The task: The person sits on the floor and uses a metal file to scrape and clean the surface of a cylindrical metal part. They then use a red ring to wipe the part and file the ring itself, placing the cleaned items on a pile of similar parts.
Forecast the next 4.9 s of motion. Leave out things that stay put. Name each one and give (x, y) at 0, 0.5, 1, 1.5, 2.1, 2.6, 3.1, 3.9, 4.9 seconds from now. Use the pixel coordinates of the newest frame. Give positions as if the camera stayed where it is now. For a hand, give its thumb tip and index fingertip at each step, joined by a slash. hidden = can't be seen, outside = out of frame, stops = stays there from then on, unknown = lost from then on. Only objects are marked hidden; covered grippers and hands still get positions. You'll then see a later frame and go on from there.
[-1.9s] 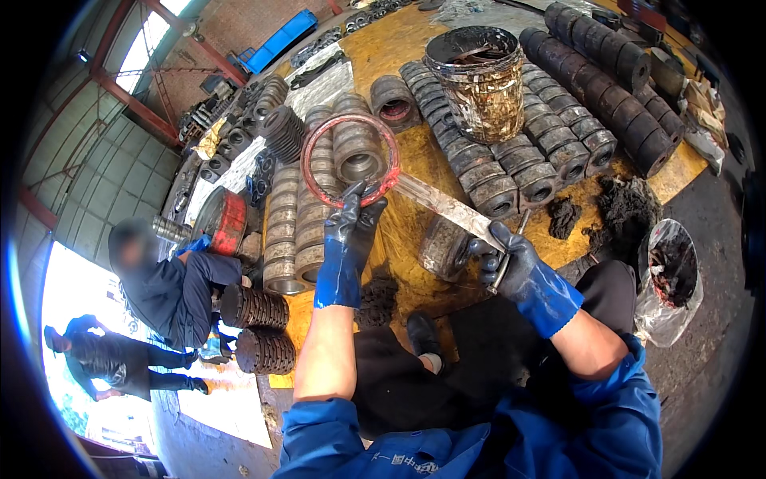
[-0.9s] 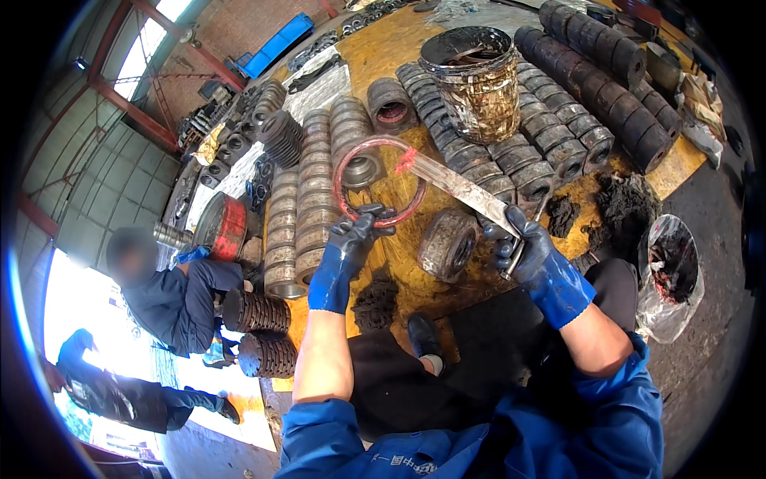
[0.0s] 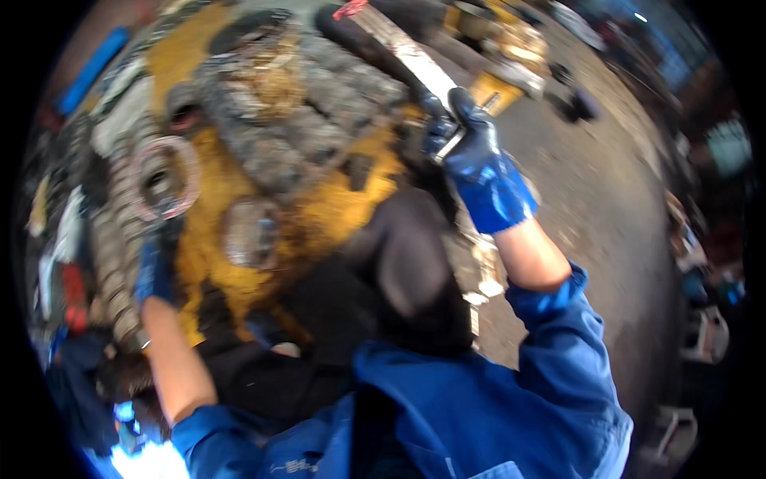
red greasy metal ring: (165, 178) (184, 168) (172, 173) (189, 156) (129, 153) (90, 187) (136, 147) (230, 182) (201, 153)
flat metal file: (405, 54) (530, 218) (523, 247) (542, 258) (454, 54) (157, 158) (188, 158) (281, 127) (269, 152)
left hand: (177, 215)/(179, 210) (192, 209)/(176, 207) (172, 212)/(172, 195) (201, 198)/(203, 189) (139, 190)/(143, 171) (125, 204)/(118, 183) (147, 181)/(164, 156) (203, 206)/(199, 195) (192, 189)/(193, 177)
right hand: (469, 100)/(462, 104) (531, 235)/(531, 233) (542, 271)/(536, 255) (550, 249)/(537, 245) (497, 103)/(469, 100) (215, 163)/(198, 180) (248, 156)/(226, 176) (333, 128)/(323, 143) (319, 135)/(311, 153)

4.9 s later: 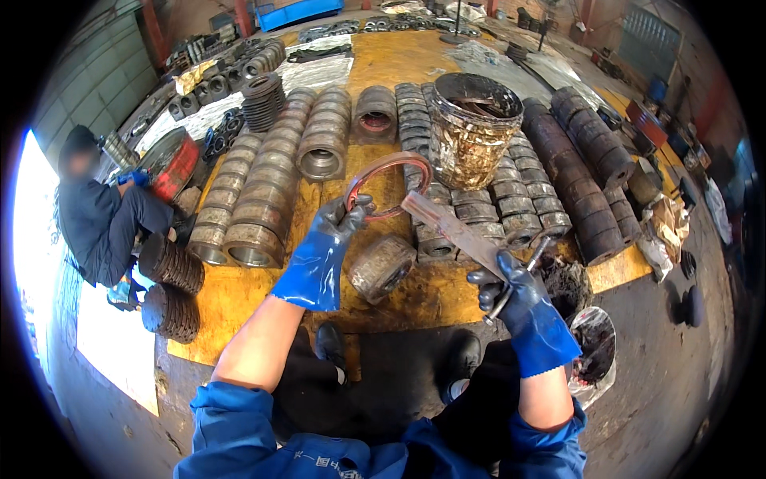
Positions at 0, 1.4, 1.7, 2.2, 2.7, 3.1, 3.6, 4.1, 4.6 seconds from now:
red greasy metal ring: (389, 187) (388, 214) (397, 212) (360, 214) (374, 240) (381, 244) (372, 206) (370, 190) (372, 173)
flat metal file: (455, 234) (414, 231) (407, 251) (427, 226) (417, 247) (438, 252) (437, 242) (420, 245) (412, 244)
left hand: (363, 211)/(368, 200) (409, 195)/(384, 179) (405, 171)/(383, 166) (354, 193)/(344, 184) (360, 226)/(356, 221) (363, 228)/(363, 226) (348, 200)/(352, 199) (344, 187)/(349, 180) (343, 183)/(345, 174)
right hand: (506, 250)/(486, 256) (432, 257)/(421, 255) (421, 288)/(418, 267) (459, 281)/(452, 255) (453, 287)/(440, 263) (462, 284)/(455, 258) (456, 262)/(450, 255) (446, 265)/(433, 264) (439, 265)/(427, 264)

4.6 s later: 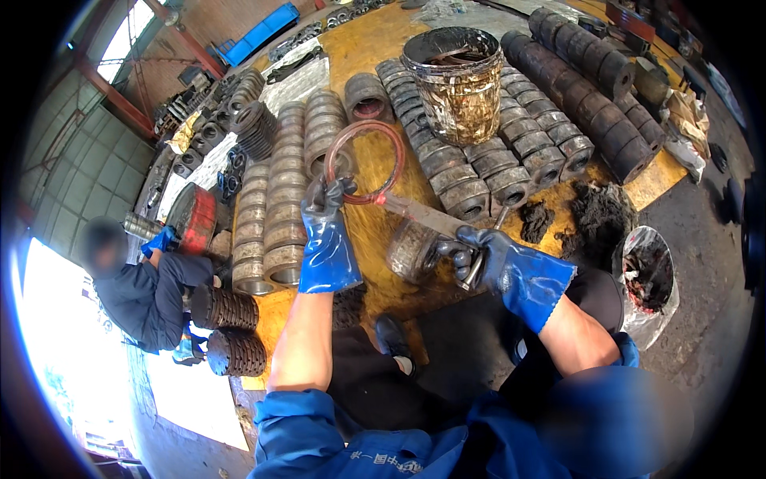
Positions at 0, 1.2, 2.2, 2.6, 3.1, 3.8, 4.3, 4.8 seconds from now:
red greasy metal ring: (365, 162) (352, 159) (398, 189) (401, 194) (381, 191) (399, 226) (388, 219) (390, 226)
flat metal file: (427, 218) (428, 213) (456, 191) (441, 196) (456, 191) (450, 210) stops
left hand: (339, 182)/(340, 173) (324, 183)/(328, 176) (374, 194)/(375, 181) (369, 192)/(371, 183) (344, 194)/(348, 187) (367, 215)/(372, 210) (353, 213)/(360, 207) (359, 216)/(364, 211)
right hand: (461, 231)/(449, 233) (474, 216)/(452, 227) (491, 195)/(472, 208) (474, 212)/(466, 217) (502, 189)/(478, 204) (495, 203)/(472, 218) (501, 203)/(481, 219) (502, 202)/(481, 215)

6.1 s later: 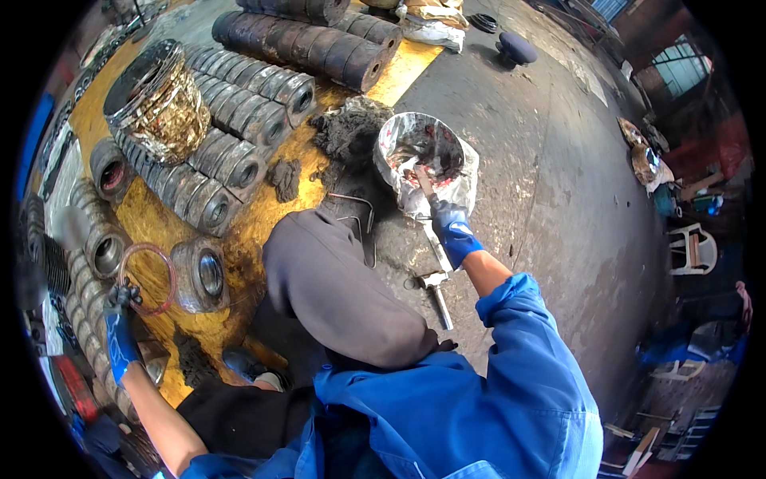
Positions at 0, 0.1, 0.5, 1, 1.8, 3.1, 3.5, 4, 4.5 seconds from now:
red greasy metal ring: (147, 279) (144, 285) (149, 281) (150, 281) (148, 284) (151, 271) (125, 258) (106, 240) (83, 254)
flat metal file: (427, 189) (423, 189) (438, 212) (459, 194) (449, 194) (473, 191) (465, 204) (206, 119) (125, 245)
left hand: (122, 290)/(124, 287) (123, 291)/(125, 284) (124, 289)/(126, 284) (123, 294)/(127, 289) (127, 288)/(131, 285) (128, 277)/(133, 271) (111, 282)/(114, 272) (94, 276)/(96, 262) (97, 289)/(92, 274)
right hand: (435, 209)/(433, 200) (436, 215)/(434, 202) (457, 243)/(451, 226) (473, 208)/(462, 206) (472, 212)/(468, 205) (495, 210)/(487, 209) (489, 227)/(481, 213) (249, 130)/(245, 130) (160, 245)/(156, 252)

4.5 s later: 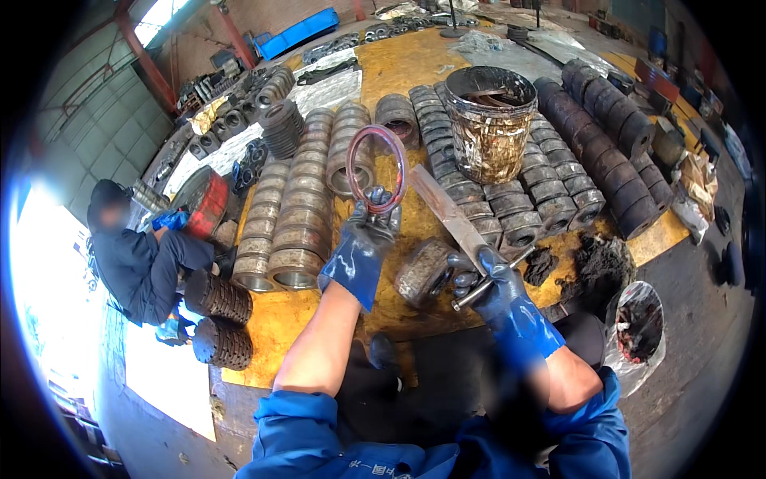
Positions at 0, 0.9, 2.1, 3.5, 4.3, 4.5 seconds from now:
red greasy metal ring: (377, 169) (402, 187) (422, 251) (431, 260) (419, 231) (415, 217)
flat metal file: (449, 214) (458, 231) (489, 252) (483, 260) (488, 253) (489, 250)
left hand: (364, 201)/(371, 189) (383, 208)/(396, 200) (404, 239)/(405, 231) (421, 234)/(419, 236) (396, 210)/(400, 210) (387, 201)/(389, 198)
right hand: (486, 248)/(467, 244) (493, 261)/(465, 257) (534, 261)/(512, 275) (519, 300)/(509, 271) (513, 274)/(506, 274) (514, 267)/(503, 264)

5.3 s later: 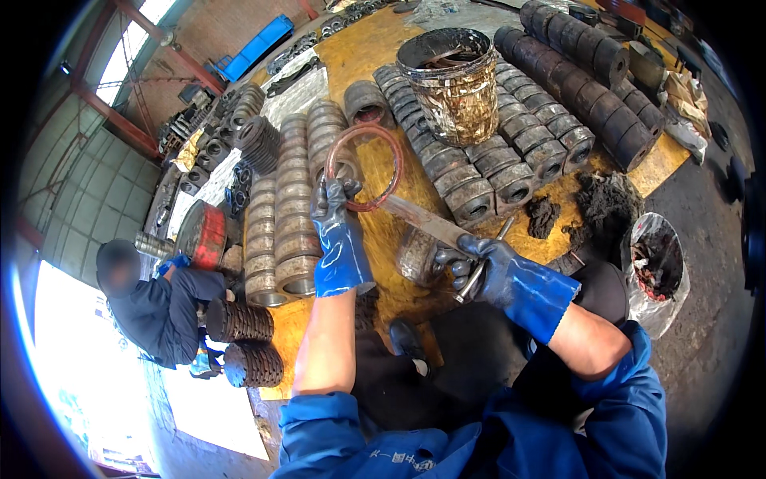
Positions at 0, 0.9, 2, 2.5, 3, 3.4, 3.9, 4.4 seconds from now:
red greasy metal ring: (364, 166) (391, 209) (370, 165) (377, 187) (364, 197) (320, 162) (329, 156) (333, 160)
flat metal file: (427, 223) (453, 209) (424, 229) (444, 212) (417, 188) (407, 201) (415, 200) (424, 190)
left hand: (334, 182)/(334, 174) (369, 197)/(372, 194) (339, 183)/(342, 173) (347, 192)/(352, 184) (328, 197)/(334, 189) (293, 196)/(292, 175) (299, 192)/(297, 173) (294, 198)/(298, 174)
right hand: (462, 236)/(446, 243) (482, 235)/(474, 225) (459, 245)/(440, 246) (476, 227)/(466, 237) (471, 237)/(461, 216) (463, 221)/(443, 227) (467, 221)/(444, 226) (482, 213)/(454, 218)

